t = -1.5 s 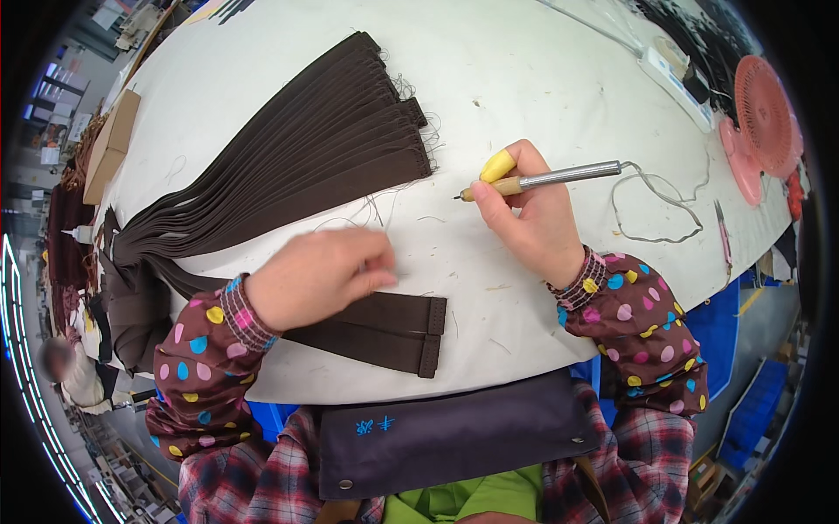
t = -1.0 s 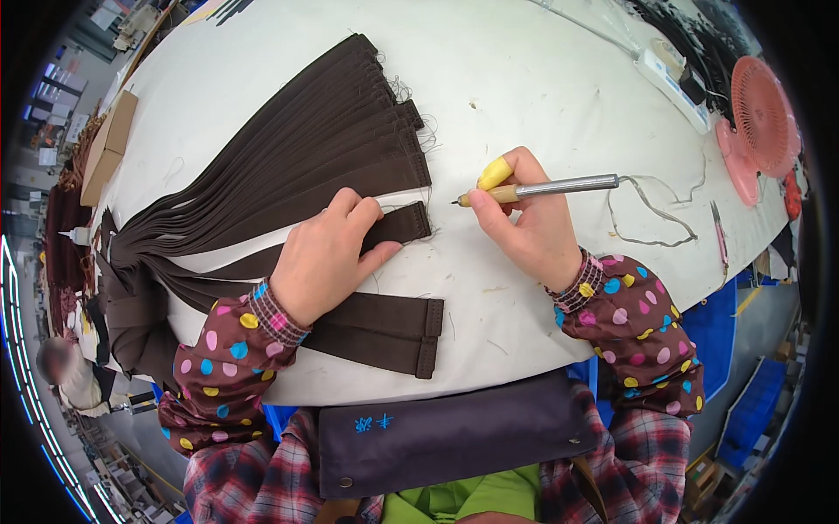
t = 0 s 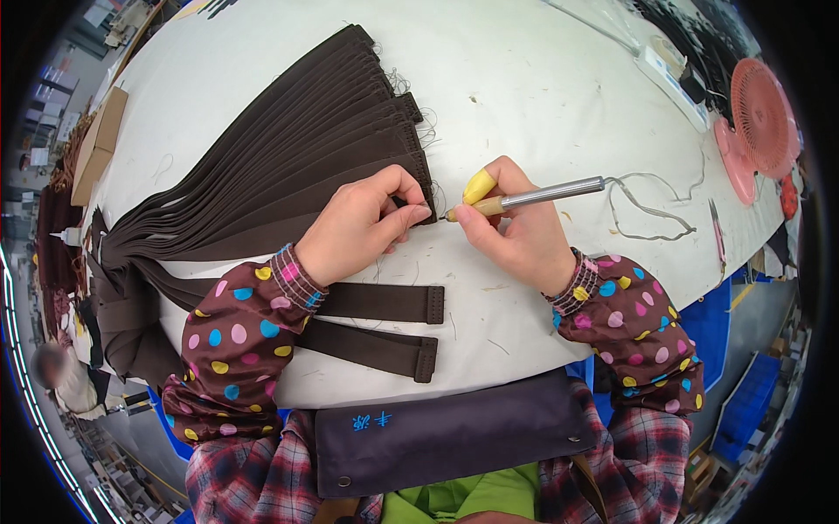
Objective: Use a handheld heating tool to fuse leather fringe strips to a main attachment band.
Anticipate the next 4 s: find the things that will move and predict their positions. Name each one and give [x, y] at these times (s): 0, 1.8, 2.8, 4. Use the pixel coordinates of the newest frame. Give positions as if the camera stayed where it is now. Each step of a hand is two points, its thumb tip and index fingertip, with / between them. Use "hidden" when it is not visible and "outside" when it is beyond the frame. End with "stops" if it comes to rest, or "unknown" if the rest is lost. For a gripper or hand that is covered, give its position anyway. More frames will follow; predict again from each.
pen-shaped heating tool: [524, 199] [510, 194] [505, 194] [522, 204]
dark brown strap: [417, 214] [418, 217] [413, 209] [397, 210]
left hand: [423, 216]/[412, 210] [421, 198]/[411, 200] [407, 222]/[400, 214] [391, 223]/[374, 197]
right hand: [459, 211]/[479, 199] [445, 212]/[467, 197] [442, 215]/[458, 200] [462, 180]/[469, 169]

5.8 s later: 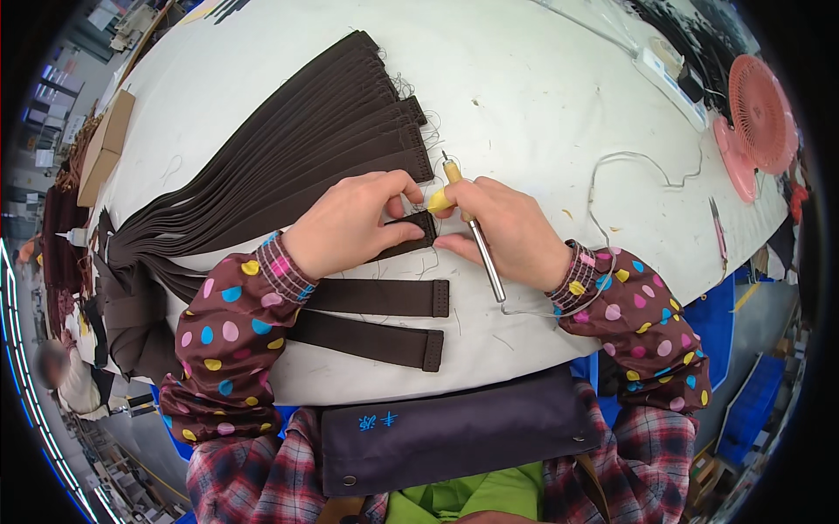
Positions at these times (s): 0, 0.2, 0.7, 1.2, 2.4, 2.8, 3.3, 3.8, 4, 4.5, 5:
pen-shaped heating tool: [475, 229] [474, 227] [504, 186] [496, 185] [494, 190] [490, 189] [511, 197] [510, 187] [519, 188] [518, 208] [498, 195]
left hand: [410, 234]/[412, 201] [416, 218]/[407, 207] [413, 208]/[400, 206] [415, 202]/[404, 191] [417, 204]/[406, 193] [416, 204]/[405, 191] [402, 240]/[380, 209] [400, 242]/[374, 224] [408, 259]/[390, 240] [411, 243]/[412, 211] [407, 233]/[394, 225]
right hand: [447, 240]/[446, 209] [445, 239]/[443, 207] [439, 193]/[438, 176] [437, 202]/[458, 191] [436, 206]/[455, 193] [434, 206]/[453, 192] [450, 183]/[460, 170] [454, 175]/[469, 160] [476, 165]/[487, 150] [459, 203]/[453, 190] [434, 221]/[454, 209]

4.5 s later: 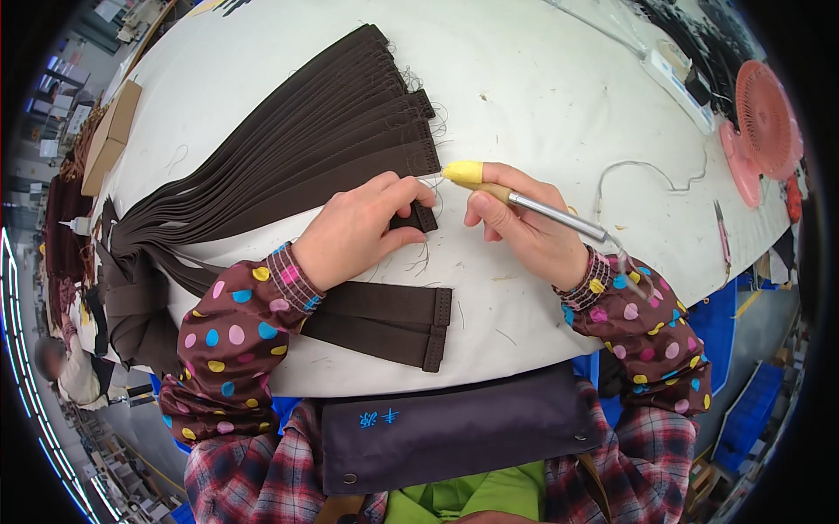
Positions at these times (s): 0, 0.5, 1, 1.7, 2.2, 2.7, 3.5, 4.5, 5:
pen-shaped heating tool: [527, 203] [507, 189] [506, 198] [505, 199] [507, 200] [507, 197] [518, 167] [503, 176] [515, 193]
left hand: [419, 237]/[421, 204] [415, 226]/[402, 217] [415, 222]/[403, 211] [416, 214]/[405, 209] [417, 214]/[406, 209] [418, 211]/[409, 206] [427, 210]/[416, 197] unknown
right hand: [469, 196]/[463, 184] [443, 214]/[462, 203] [441, 224]/[465, 208] [442, 224]/[465, 208] [444, 224]/[467, 208] [446, 221]/[467, 205] [452, 182]/[471, 178] [439, 195]/[462, 184] [452, 186]/[459, 176]

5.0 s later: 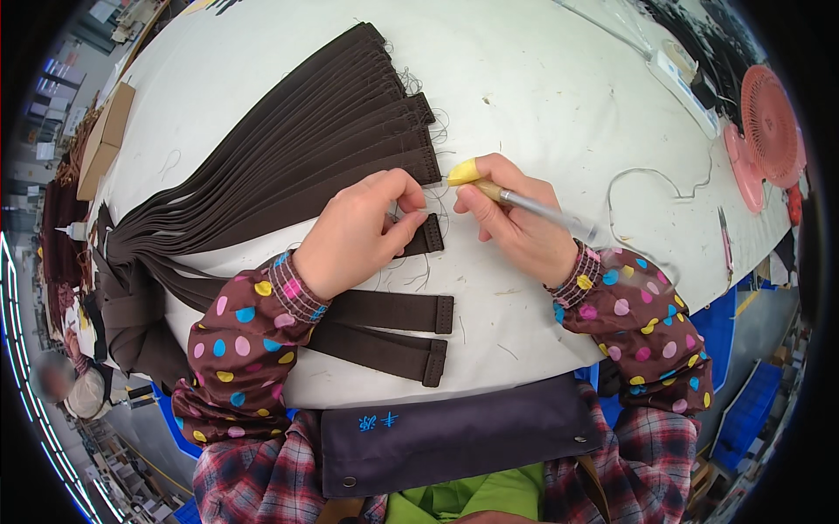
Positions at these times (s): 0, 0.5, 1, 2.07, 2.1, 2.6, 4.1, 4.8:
pen-shaped heating tool: [522, 202] [509, 221] [508, 222] [486, 223] [485, 223] [495, 216] [484, 217] [486, 219]
left hand: [422, 214]/[413, 211] [418, 215]/[411, 211] [422, 218]/[413, 213] [421, 217]/[416, 215] [420, 217]/[416, 215] [407, 212]/[406, 194] [413, 214]/[417, 206] [410, 209]/[409, 201]
right hand: [458, 194]/[466, 183] [461, 195]/[459, 183] [462, 202]/[463, 190] [435, 239]/[440, 200] [434, 238]/[440, 199] [438, 227]/[447, 183] stops

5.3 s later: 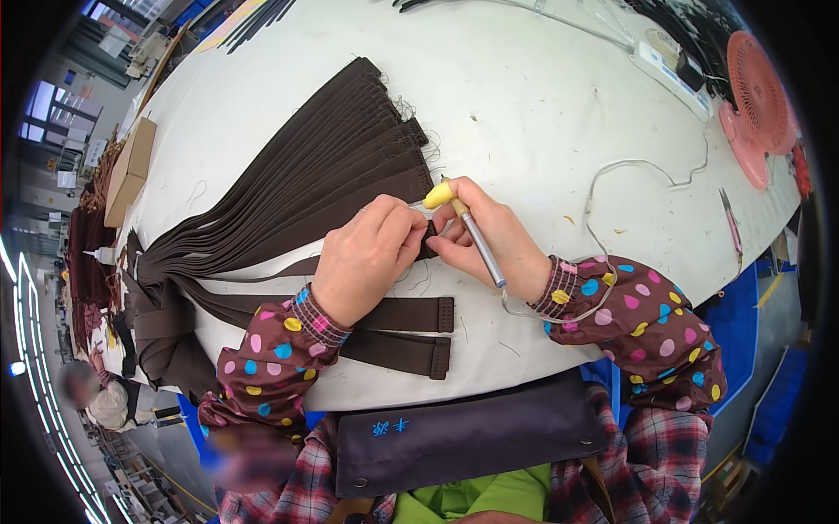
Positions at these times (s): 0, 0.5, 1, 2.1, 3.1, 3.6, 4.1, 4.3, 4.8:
pen-shaped heating tool: [473, 231] [485, 226] [497, 221] hidden [520, 192] [519, 180] [532, 174] [531, 178] [482, 226]
dark brown strap: [425, 242] [419, 248] [425, 250] [424, 250] [419, 245] [421, 263] [421, 316] stops
dark brown strap: hidden hidden hidden hidden [405, 187] [405, 187] [415, 201] [418, 235] [423, 221]
left hand: [414, 231]/[413, 224] [411, 228]/[406, 217] [423, 227]/[416, 224] [422, 219]/[416, 222] [434, 250]/[418, 227] [429, 249]/[422, 246] [413, 229]/[407, 195] [423, 256]/[409, 226] [429, 240]/[411, 212]

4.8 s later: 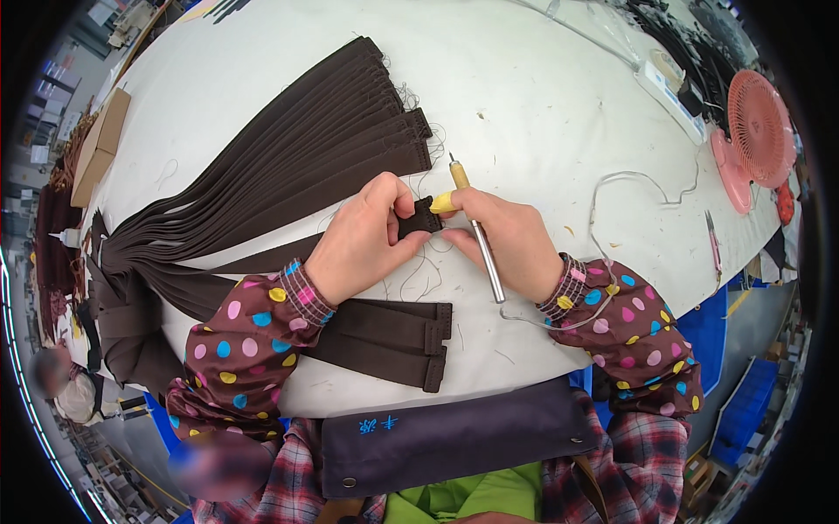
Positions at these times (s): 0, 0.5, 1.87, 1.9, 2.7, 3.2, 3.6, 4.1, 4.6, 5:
pen-shaped heating tool: [477, 229] [498, 223] [507, 199] [508, 198] [508, 199] [505, 199] [506, 198] [503, 178] [497, 182] [508, 176]
dark brown strap: [417, 220] [414, 223] hidden hidden [426, 223] [426, 222] [425, 222] [411, 231] stops
left hand: [419, 239]/[403, 209] [434, 237]/[424, 222] unknown
right hand: [455, 223]/[450, 204] [454, 225]/[452, 196] [449, 216]/[474, 207] [449, 216]/[474, 207] [446, 216]/[470, 207] [445, 215]/[470, 207] [445, 214]/[470, 205] [441, 192]/[462, 188] [435, 195]/[459, 189] [444, 184]/[464, 185]

